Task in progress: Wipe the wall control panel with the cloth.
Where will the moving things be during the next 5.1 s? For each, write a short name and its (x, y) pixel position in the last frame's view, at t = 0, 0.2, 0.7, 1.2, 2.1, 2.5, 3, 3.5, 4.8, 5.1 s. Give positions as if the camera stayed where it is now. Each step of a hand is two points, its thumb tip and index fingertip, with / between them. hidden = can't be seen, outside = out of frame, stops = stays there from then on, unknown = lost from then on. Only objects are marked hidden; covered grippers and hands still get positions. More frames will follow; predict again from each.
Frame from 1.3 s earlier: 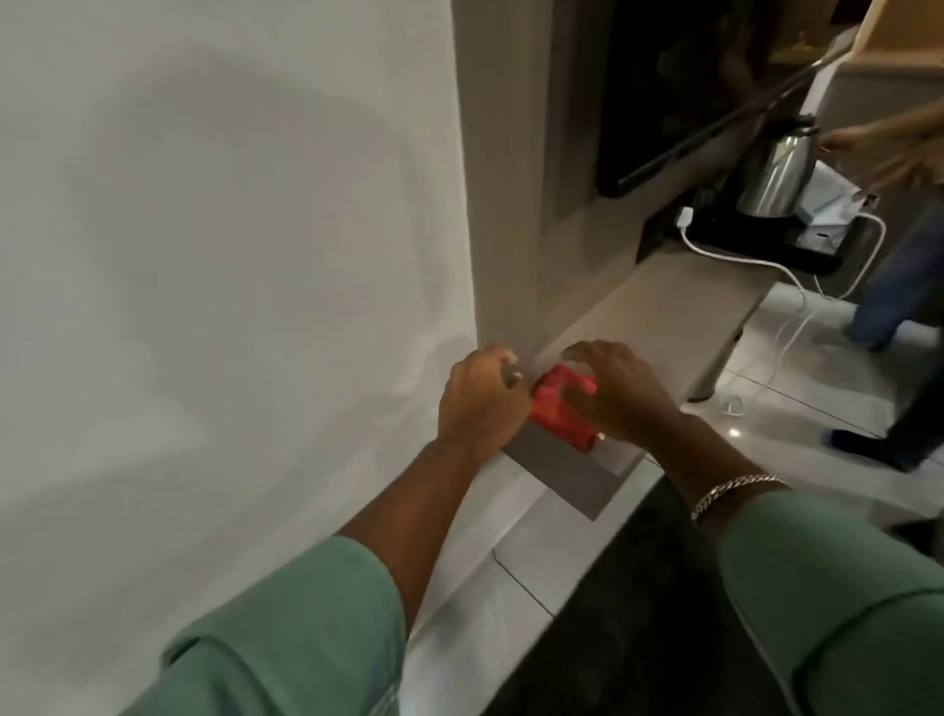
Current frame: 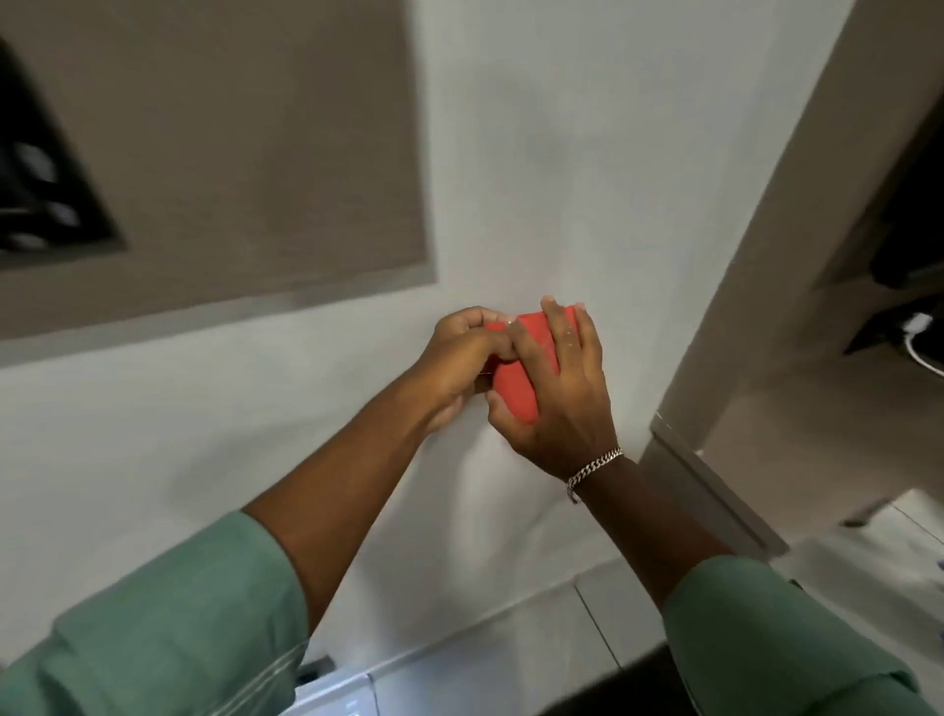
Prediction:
folded red cloth: (531, 362) (358, 301) outside outside outside outside outside outside outside outside
left hand: (500, 351)/(513, 330) (353, 295)/(362, 278) outside outside outside outside outside outside outside outside
right hand: (482, 389)/(502, 317) (333, 339)/(345, 233) outside outside outside outside outside outside (63, 242)/(147, 182) outside

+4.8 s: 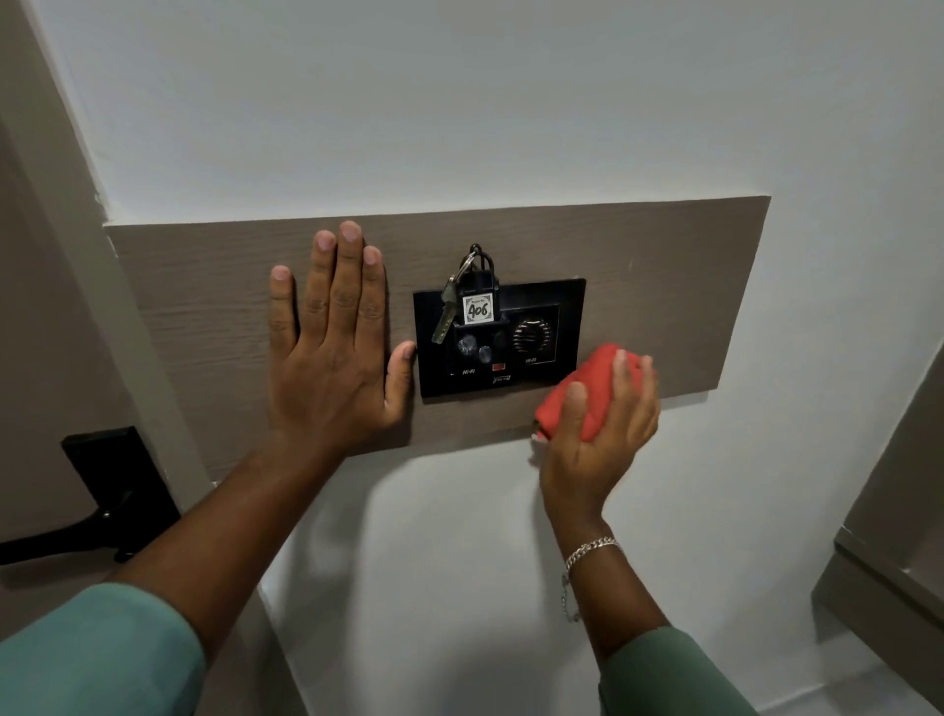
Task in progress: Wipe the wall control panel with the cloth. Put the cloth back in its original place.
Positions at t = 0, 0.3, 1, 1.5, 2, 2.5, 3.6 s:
folded red cloth: (588, 393) (480, 349) (524, 336) (520, 327) (566, 344) (657, 447) outside
left hand: (402, 330)/(359, 243) (401, 330)/(358, 243) (402, 332)/(360, 244) (401, 339)/(359, 250) (474, 402)/(485, 392) (670, 403)/(664, 397) (919, 585)/(893, 574)
right hand: (584, 381)/(620, 348) (442, 358)/(471, 301) (482, 337)/(508, 287) (508, 316)/(518, 273) (562, 336)/(572, 290) (643, 452)/(662, 365) outside

